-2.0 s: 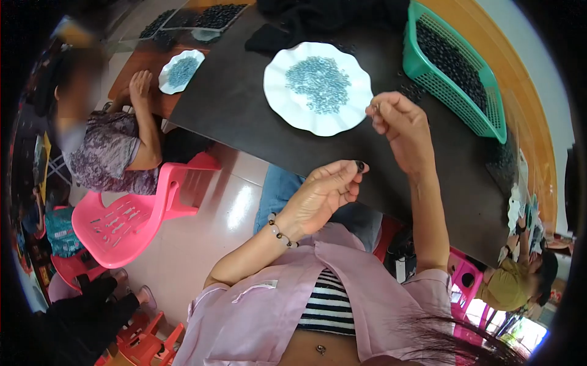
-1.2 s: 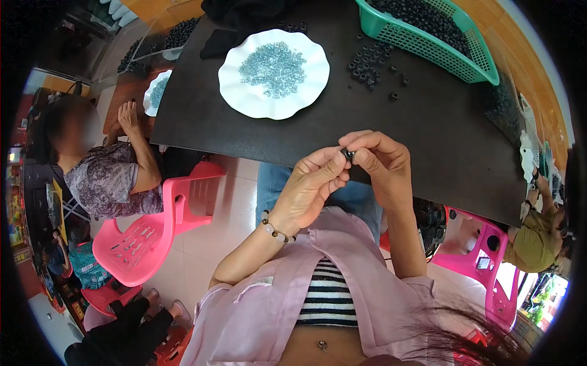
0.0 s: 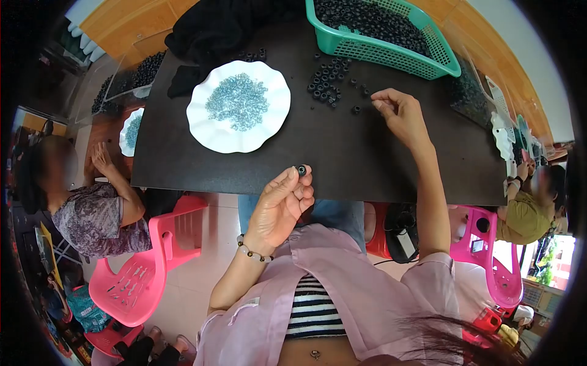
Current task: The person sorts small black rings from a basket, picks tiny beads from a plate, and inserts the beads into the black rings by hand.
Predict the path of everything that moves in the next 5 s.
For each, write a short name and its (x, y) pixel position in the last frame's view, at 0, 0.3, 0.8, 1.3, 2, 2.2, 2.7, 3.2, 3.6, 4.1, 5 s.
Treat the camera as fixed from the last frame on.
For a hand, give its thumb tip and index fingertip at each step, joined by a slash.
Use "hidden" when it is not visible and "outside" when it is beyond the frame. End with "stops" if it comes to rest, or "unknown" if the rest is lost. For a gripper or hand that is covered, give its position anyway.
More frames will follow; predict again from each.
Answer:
tiny silvery spring bead: (302, 170) (300, 172) (298, 174) (297, 173) (300, 174) (301, 174) (300, 174) (299, 173) (305, 180) (308, 180) (310, 179)
small black plastic insert: hidden hidden hidden hidden hidden hidden (324, 100) (330, 146) (327, 170) stops
right hand: (379, 102)/(377, 98) (382, 92)/(381, 89) (377, 94)/(376, 90) (370, 101)/(370, 96) (355, 109)/(351, 99) (351, 106)/(349, 96) (331, 105)/(332, 98) (337, 144)/(322, 136) (334, 168)/(322, 161) (341, 169)/(327, 163) (339, 171)/(331, 164)

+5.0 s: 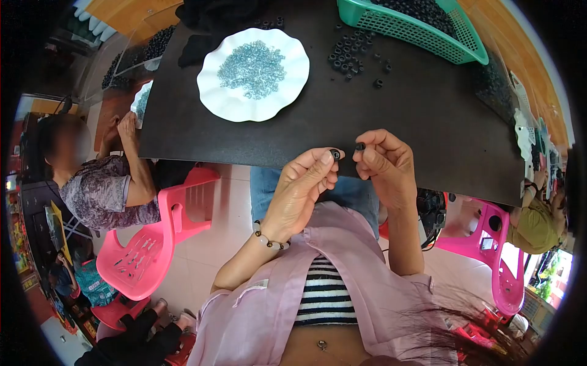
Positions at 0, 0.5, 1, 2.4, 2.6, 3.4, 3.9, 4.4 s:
black plastic ring: (334, 155) (335, 154) (336, 165) (329, 190) (329, 200) (328, 238) (326, 240) (325, 247)
small black plastic insert: (360, 146) (353, 151) (351, 165) (337, 190) (337, 200) (334, 239) (332, 241) (331, 248)
left hand: (325, 155)/(339, 156) (324, 156)/(338, 158) (325, 165)/(336, 171) (327, 192)/(331, 184) (328, 202)/(332, 193) (326, 239)/(331, 230) (326, 241)/(329, 232) (324, 246)/(328, 238)
right hand: (368, 148)/(360, 140) (359, 152)/(354, 150) (355, 170)/(356, 158) (348, 192)/(343, 183) (347, 207)/(344, 195) (345, 245)/(343, 239) (344, 246)/(340, 243) (329, 263)/(318, 242)

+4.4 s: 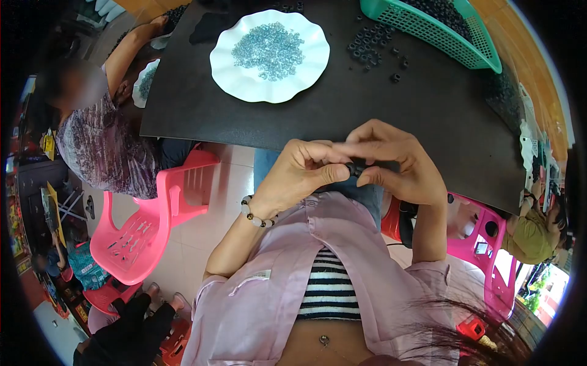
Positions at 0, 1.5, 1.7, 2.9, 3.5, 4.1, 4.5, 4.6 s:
black plastic ring: (351, 168) (356, 159) (359, 157) (469, 106) hidden hidden hidden hidden
small black plastic insert: (359, 169) (362, 161) (364, 159) (470, 106) hidden hidden hidden hidden
left hand: (350, 169)/(353, 164) (343, 158)/(356, 156) (345, 156)/(357, 155) (337, 117)/(369, 116) (330, 111)/(368, 114) (342, 124)/(355, 126) (322, 98)/(335, 101) (320, 93)/(332, 96)
right hand: (357, 184)/(345, 155) (356, 192)/(349, 137) (362, 192)/(356, 139) (469, 111)/(466, 98) (528, 96)/(530, 97) (524, 84)/(526, 81) (397, 66)/(394, 53) (392, 63)/(389, 50)

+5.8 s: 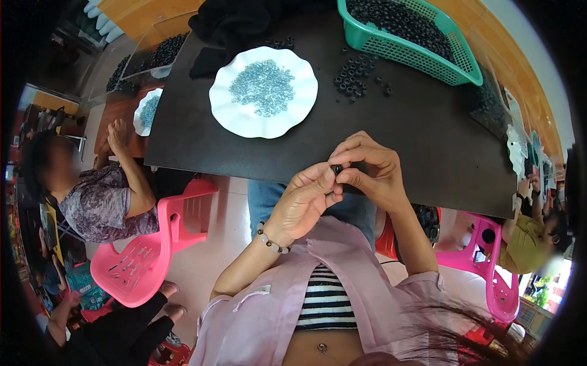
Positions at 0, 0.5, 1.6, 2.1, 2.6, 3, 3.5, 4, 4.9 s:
black plastic ring: (336, 169) (324, 161) (329, 162) (312, 146) (315, 117) (324, 117) (284, 94) (259, 77) (264, 80)
tiny silvery spring bead: hidden hidden (267, 94) (307, 121) (326, 123) (343, 125) (295, 107) (262, 85) (275, 87)
tiny silvery spring bead: hidden hidden hidden (306, 127) (323, 125) (340, 126) (292, 110) hidden hidden
left hand: (327, 169)/(342, 166) (302, 166)/(317, 166) (309, 169)/(323, 169) (296, 155)/(312, 149) (310, 126)/(320, 123) (329, 123)/(333, 121) (286, 105)/(284, 100) (259, 88)/(250, 82) (264, 87)/(262, 84)
right hand: (337, 180)/(335, 162) (310, 115)/(305, 110) (271, 86)/(268, 88) (314, 116)/(304, 116) (334, 121)/(323, 117) (350, 124)/(341, 119) (302, 106)/(296, 101) (268, 91)/(270, 88) (276, 87)/(275, 82)

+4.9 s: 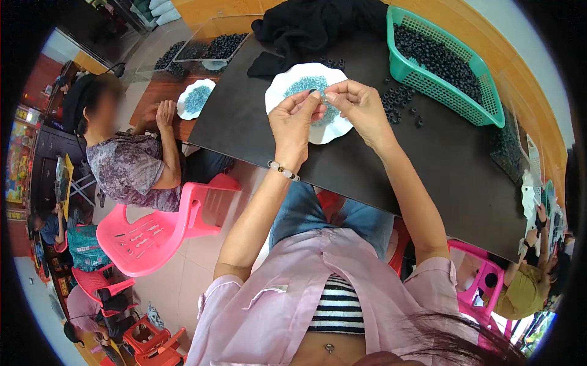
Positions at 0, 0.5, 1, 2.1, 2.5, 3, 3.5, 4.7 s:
black plastic ring: (313, 92) (331, 116) (360, 156) (316, 207) (336, 207) (362, 179) (366, 171) (369, 178)
tiny silvery spring bead: (326, 96) (350, 117) (365, 156) (317, 207) (337, 207) (363, 179) (367, 171) (370, 178)
small black plastic insert: hidden hidden hidden hidden hidden hidden (399, 122) (418, 150)
left hand: (317, 94)/(315, 92) (323, 120)/(335, 114) (358, 158)/(362, 151) (309, 209)/(320, 207) (329, 208)/(338, 209) (356, 178)/(366, 181) (359, 171)/(370, 172) (362, 177)/(372, 179)
right hand: (327, 96)/(326, 93) (355, 113)/(352, 103) (370, 157)/(369, 146) (300, 154)/(301, 153) (358, 112)/(358, 109) (431, 122)/(431, 117) (407, 128)/(407, 122) (421, 152)/(418, 146)

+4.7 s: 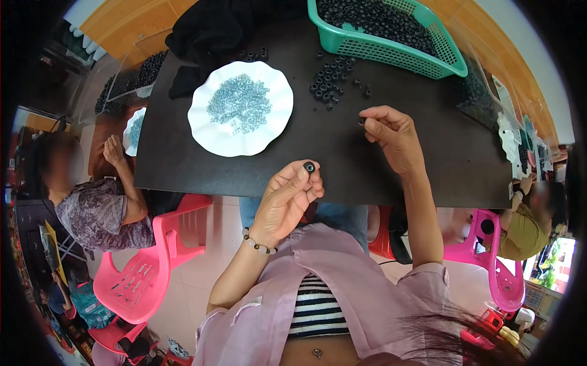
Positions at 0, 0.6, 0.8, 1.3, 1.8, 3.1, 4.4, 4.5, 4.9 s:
black plastic ring: (309, 167) (319, 178) (320, 184) (325, 199) (327, 215) (327, 217) (325, 233) (325, 234) (331, 242)
tiny silvery spring bead: (310, 167) (321, 179) (323, 183) hidden hidden hidden hidden hidden hidden
small black plastic insert: (362, 121) (333, 177) (333, 185) (333, 202) (335, 216) (332, 219) (330, 234) (330, 235) (335, 241)
left hand: (300, 169)/(314, 168) (307, 181)/(322, 178) (308, 186)/(321, 182) (315, 203)/(325, 194) (321, 215)/(326, 207) (317, 219)/(327, 218) (315, 231)/(323, 233) (316, 234)/(323, 234) (324, 245)/(330, 242)
right hand: (366, 122)/(362, 116) (336, 183)/(336, 169) (335, 193)/(334, 177) (337, 210)/(335, 195) (340, 221)/(338, 210) (334, 230)/(318, 211) (328, 245)/(314, 223) (328, 246)/(315, 226) (331, 255)/(320, 233)

